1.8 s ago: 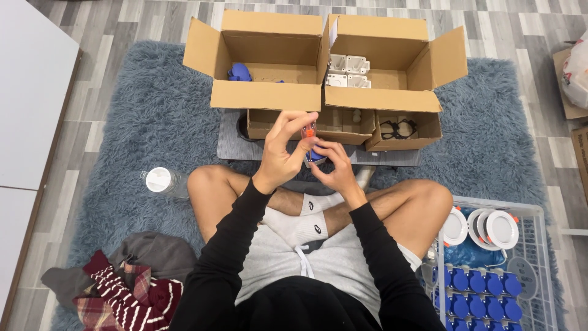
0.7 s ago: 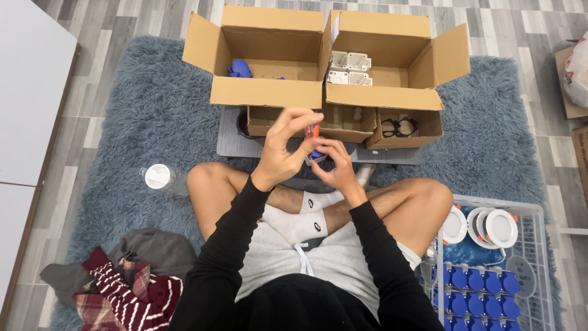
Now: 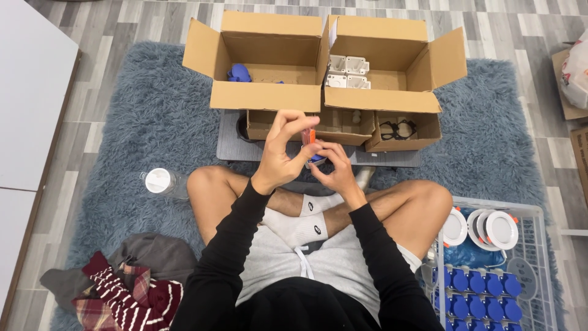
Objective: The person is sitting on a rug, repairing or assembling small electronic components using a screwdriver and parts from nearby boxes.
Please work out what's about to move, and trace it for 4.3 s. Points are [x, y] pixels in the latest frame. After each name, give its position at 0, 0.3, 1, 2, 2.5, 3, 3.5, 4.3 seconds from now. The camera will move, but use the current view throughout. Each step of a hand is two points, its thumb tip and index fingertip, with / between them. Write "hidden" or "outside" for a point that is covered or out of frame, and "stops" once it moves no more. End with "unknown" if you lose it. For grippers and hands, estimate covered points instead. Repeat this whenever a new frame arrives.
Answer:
left hand: [319, 145]/[319, 119] [310, 138]/[322, 119] [314, 139]/[324, 118] [320, 143]/[317, 116] [320, 142]/[322, 117] [311, 137]/[320, 116] stops

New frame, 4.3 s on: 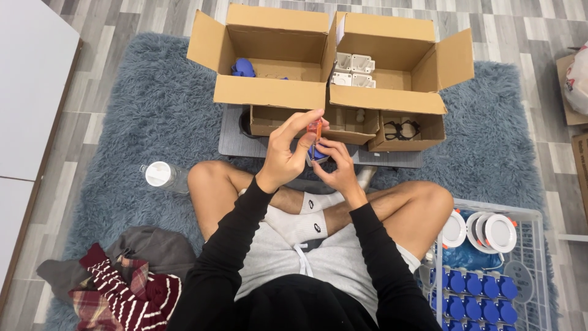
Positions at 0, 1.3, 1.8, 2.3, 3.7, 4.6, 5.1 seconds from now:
orange-handled screwdriver: [316, 129] [318, 132] [316, 129] [313, 160] [352, 328] [335, 254] [326, 267]
left hand: [317, 133]/[325, 111] [324, 140]/[329, 115] [323, 141]/[323, 107] [337, 174]/[343, 152] outside [346, 268]/[339, 266] [340, 277]/[328, 278]

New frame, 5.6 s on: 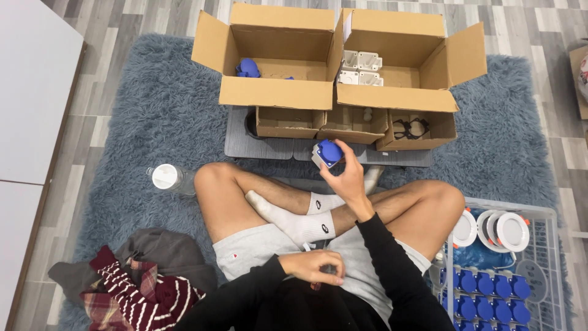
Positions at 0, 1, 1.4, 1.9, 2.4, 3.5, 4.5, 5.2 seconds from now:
white socket box with blue cap: [328, 154] [311, 200] [310, 197] [317, 198] [315, 203] [320, 200] stops
left hand: [340, 281]/[336, 281] [297, 192]/[311, 185] [311, 208]/[306, 181] [323, 222]/[311, 179] [301, 191]/[313, 185] [322, 222]/[315, 183] [323, 224]/[321, 190] [310, 198]/[315, 185]
right hand: [323, 166]/[337, 140] [310, 215]/[314, 185] [317, 211]/[322, 181] [319, 208]/[324, 182] [315, 219]/[316, 194] [321, 210]/[323, 185] [328, 205]/[325, 185] [319, 218]/[320, 193]

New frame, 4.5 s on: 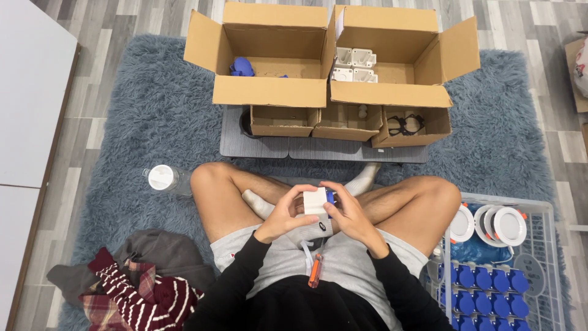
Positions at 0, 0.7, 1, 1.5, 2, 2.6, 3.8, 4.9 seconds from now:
left hand: [321, 222]/[318, 189] [307, 197]/[312, 183] [310, 200]/[313, 186] [319, 216]/[314, 191] [313, 204]/[311, 180] [307, 197]/[316, 190] [303, 192]/[310, 183] [321, 222]/[316, 184]
right hand: [326, 203]/[322, 184] [316, 217]/[317, 192] [314, 216]/[315, 192] [323, 207]/[321, 188] [316, 218]/[319, 186] [314, 219]/[312, 198] [317, 214]/[319, 190] [319, 214]/[323, 184]

